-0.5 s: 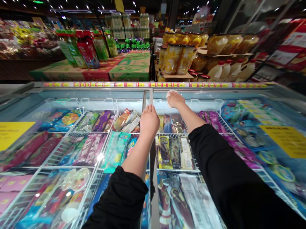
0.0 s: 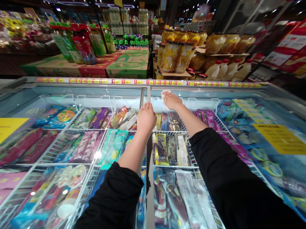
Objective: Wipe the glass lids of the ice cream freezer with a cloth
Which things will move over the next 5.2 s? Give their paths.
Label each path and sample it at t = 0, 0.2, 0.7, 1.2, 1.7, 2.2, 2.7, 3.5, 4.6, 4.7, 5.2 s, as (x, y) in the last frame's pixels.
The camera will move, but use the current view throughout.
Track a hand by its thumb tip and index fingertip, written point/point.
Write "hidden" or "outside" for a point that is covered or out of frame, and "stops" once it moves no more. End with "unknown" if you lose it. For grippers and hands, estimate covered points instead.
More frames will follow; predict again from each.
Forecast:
white cloth: (165, 95) (162, 98) (164, 100) (165, 102) (164, 103) (161, 107) (162, 110) (168, 118) (169, 126) (173, 131) (177, 142)
left hand: (151, 112)/(151, 104) (151, 112)/(151, 103) (152, 112)/(151, 103) (151, 112)/(151, 103) (151, 112)/(152, 103) (150, 111)/(154, 107) (151, 129)/(152, 117) (151, 143)/(151, 128) (150, 142)/(152, 129) stops
right hand: (164, 98)/(163, 93) (161, 101)/(158, 96) (161, 103)/(160, 97) (161, 104)/(161, 99) (163, 107)/(160, 101) (161, 110)/(158, 104) (160, 114)/(157, 107) (165, 123)/(164, 113) (167, 133)/(164, 121) (168, 136)/(168, 124) (173, 148)/(172, 132)

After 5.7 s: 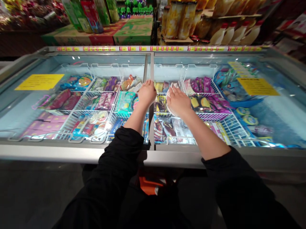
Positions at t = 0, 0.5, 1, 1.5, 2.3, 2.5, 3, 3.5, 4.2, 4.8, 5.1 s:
white cloth: (172, 94) (167, 98) (166, 103) (168, 109) (172, 124) (165, 140) (183, 150) (205, 154) (197, 152) (198, 150) (187, 144)
left hand: (151, 89)/(153, 83) (152, 92)/(154, 84) (150, 116)/(153, 106) (150, 122)/(152, 111) (150, 122)/(153, 111) (150, 122)/(153, 111) (150, 123)/(153, 111) (157, 129)/(162, 118) (171, 144)/(177, 133) stops
right hand: (166, 97)/(168, 88) (163, 102)/(162, 93) (164, 111)/(161, 101) (165, 118)/(162, 106) (174, 130)/(165, 119) (169, 151)/(158, 140) (181, 156)/(173, 145) (198, 158)/(190, 145) (191, 156)/(182, 147) (198, 160)/(189, 147) (189, 155)/(179, 144)

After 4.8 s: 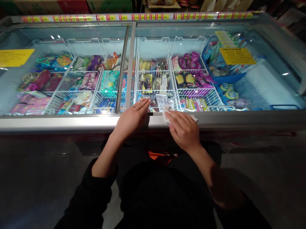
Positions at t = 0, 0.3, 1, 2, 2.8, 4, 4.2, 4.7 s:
white cloth: (170, 115) (161, 110) (171, 98) (166, 101) (160, 91) (159, 91) (162, 79) (161, 72)
left hand: (146, 112)/(153, 102) (147, 111)/(153, 101) (154, 104)/(157, 94) (169, 108)/(170, 98) (156, 98)/(168, 94) (154, 100)/(169, 92) (155, 87)/(167, 80) (158, 80)/(165, 72)
right hand: (169, 123)/(163, 113) (161, 119)/(154, 112) (170, 109)/(163, 99) (180, 89)/(171, 84) (172, 80)/(165, 74) (170, 68)/(165, 69) (170, 72)/(164, 69) (173, 71)/(167, 68)

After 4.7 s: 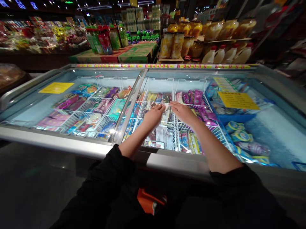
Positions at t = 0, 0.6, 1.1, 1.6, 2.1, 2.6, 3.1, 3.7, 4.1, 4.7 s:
white cloth: (160, 107) (155, 104) (159, 107) (161, 109) (162, 104) (158, 101) (153, 101) (164, 105) (160, 97) (163, 98)
left hand: (157, 114)/(165, 107) (158, 110)/(162, 104) (157, 110)/(166, 106) (159, 112)/(168, 108) (161, 110)/(169, 105) (159, 107)/(164, 102) (157, 107)/(158, 101) (161, 106)/(165, 99) (164, 102)/(167, 97) (164, 104)/(170, 101)
right hand: (172, 107)/(167, 103) (176, 105)/(173, 97) (174, 107)/(170, 101) (174, 108)/(170, 101) (173, 109)/(169, 101) (174, 109)/(169, 101) (173, 109)/(169, 102) (172, 105)/(168, 100) stops

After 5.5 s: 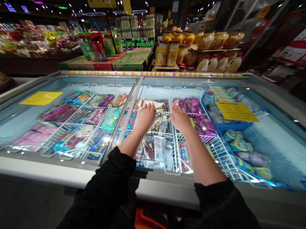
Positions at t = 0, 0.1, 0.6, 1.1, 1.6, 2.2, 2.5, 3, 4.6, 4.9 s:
white cloth: (151, 105) (157, 107) (156, 107) (155, 103) (151, 100) (155, 98) (163, 98) (164, 96) (162, 91) (158, 90)
left hand: (154, 111)/(155, 106) (159, 113)/(161, 108) (157, 111)/(158, 106) (157, 110)/(160, 104) (155, 104)/(154, 99) (158, 102)/(157, 100) (162, 99)/(163, 96) (164, 98)/(165, 95) (160, 94)/(162, 91) (160, 94)/(161, 91)
right hand: (171, 113)/(171, 106) (172, 113)/(171, 106) (171, 113)/(170, 108) (168, 110)/(166, 102) (169, 108)/(169, 101) (170, 107)/(170, 101) (170, 108)/(169, 101) (168, 108)/(167, 102) (167, 99)/(168, 94) (167, 99)/(167, 94)

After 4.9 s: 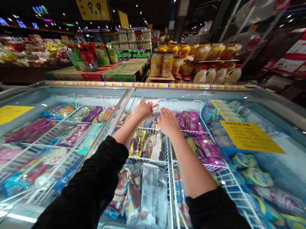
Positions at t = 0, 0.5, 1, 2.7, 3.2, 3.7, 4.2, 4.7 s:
white cloth: (150, 104) (148, 99) (148, 98) (151, 94) (151, 92) (155, 93) (154, 91) (157, 94)
left hand: (152, 108)/(154, 104) (151, 104)/(152, 100) (151, 103)/(151, 99) (153, 97)/(154, 95) (157, 95)/(156, 93) (157, 95)/(158, 94) (158, 95)/(156, 92) (154, 97)/(154, 89)
right hand: (159, 116)/(161, 109) (162, 114)/(162, 104) (158, 111)/(161, 105) (158, 107)/(160, 101) (158, 107)/(160, 101) (158, 107)/(160, 101) (161, 107)/(163, 99) (162, 107)/(163, 99)

